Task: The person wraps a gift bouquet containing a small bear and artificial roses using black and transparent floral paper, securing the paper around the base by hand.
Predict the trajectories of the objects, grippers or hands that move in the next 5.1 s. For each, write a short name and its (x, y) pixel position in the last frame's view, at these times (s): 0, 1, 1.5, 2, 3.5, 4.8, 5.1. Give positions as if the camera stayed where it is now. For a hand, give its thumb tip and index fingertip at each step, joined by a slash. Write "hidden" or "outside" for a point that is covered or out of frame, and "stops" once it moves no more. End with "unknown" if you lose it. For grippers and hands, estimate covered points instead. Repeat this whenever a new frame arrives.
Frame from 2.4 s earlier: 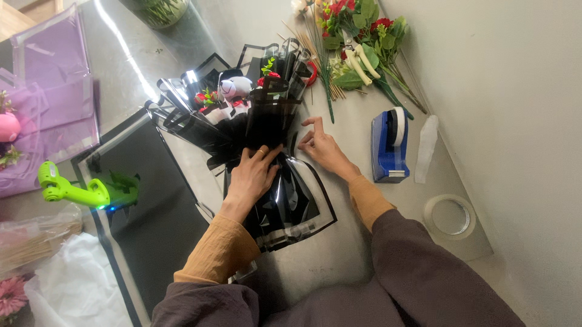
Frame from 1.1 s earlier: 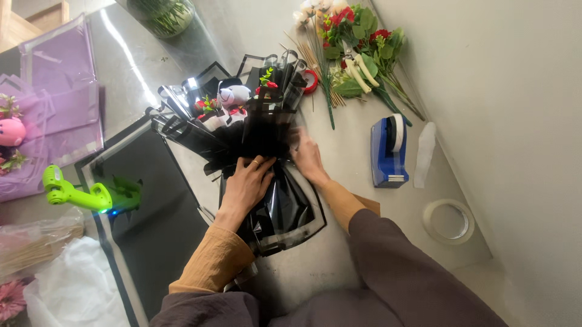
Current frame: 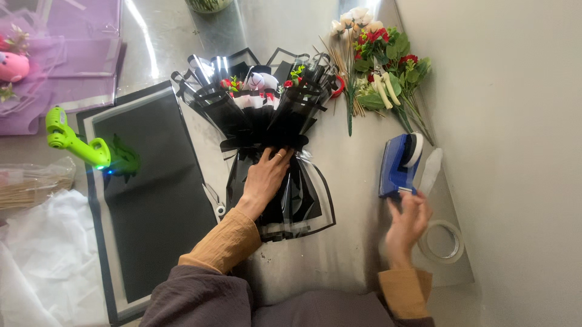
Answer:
left hand: (288, 162)/(289, 154) (286, 160)/(286, 146) (285, 167)/(283, 138) (284, 168)/(284, 137) (286, 167)/(285, 134) (285, 166)/(282, 134) (285, 166)/(281, 137)
right hand: (406, 194)/(404, 201) (293, 158)/(295, 139) (289, 147)/(294, 134) (291, 147)/(294, 131) (287, 148)/(294, 135) (298, 152)/(283, 144) (297, 158)/(286, 148)

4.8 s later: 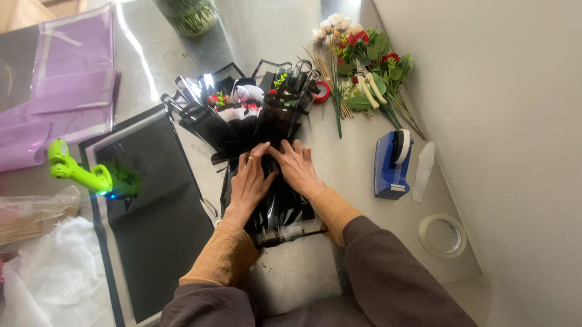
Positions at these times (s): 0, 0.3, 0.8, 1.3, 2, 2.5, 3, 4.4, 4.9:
black-wrapped bear and rose bouquet: (250, 142) (251, 140) (250, 138) (247, 143) (237, 142) (172, 170) (143, 186) (238, 172) (238, 172)
pleated black and clear floral paper piece: (291, 200) (291, 199) (292, 198) (285, 195) (276, 203) (280, 241) (278, 253) (321, 233) (317, 245)
left hand: (273, 174)/(266, 142) (274, 173)/(265, 145) (276, 170)/(268, 161) (226, 170)/(211, 172) (225, 148)/(234, 164) (191, 167)/(200, 177) (187, 174)/(196, 177) (236, 222)/(234, 216) (281, 212)/(270, 199)
right hand: (284, 158)/(269, 152) (284, 165)/(272, 155) (294, 154)/(295, 148) (284, 153)/(285, 151) (280, 151)/(277, 148) (259, 174)/(257, 173) (247, 180)/(244, 181) (336, 186)/(343, 195) (315, 197)/(319, 202)

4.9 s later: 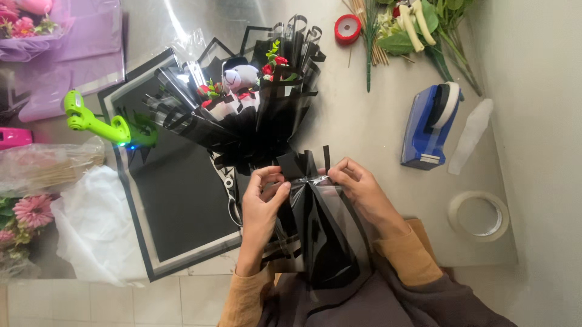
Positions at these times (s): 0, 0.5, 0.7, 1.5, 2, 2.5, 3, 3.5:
pleated black and clear floral paper piece: (326, 223) (336, 214) (339, 218) (313, 206) (311, 193) stops
left hand: (288, 184)/(278, 169) (314, 190)/(284, 164) (308, 185)/(286, 165) (294, 157)/(283, 149) (275, 149)/(272, 143) (302, 159)/(297, 148) (285, 159)/(282, 153) (284, 161)/(276, 154)
right hand: (327, 171)/(332, 175) (330, 178)/(340, 172) (328, 179)/(338, 174) (302, 164)/(300, 154) (295, 148)/(294, 143) (295, 144)/(294, 138) stops

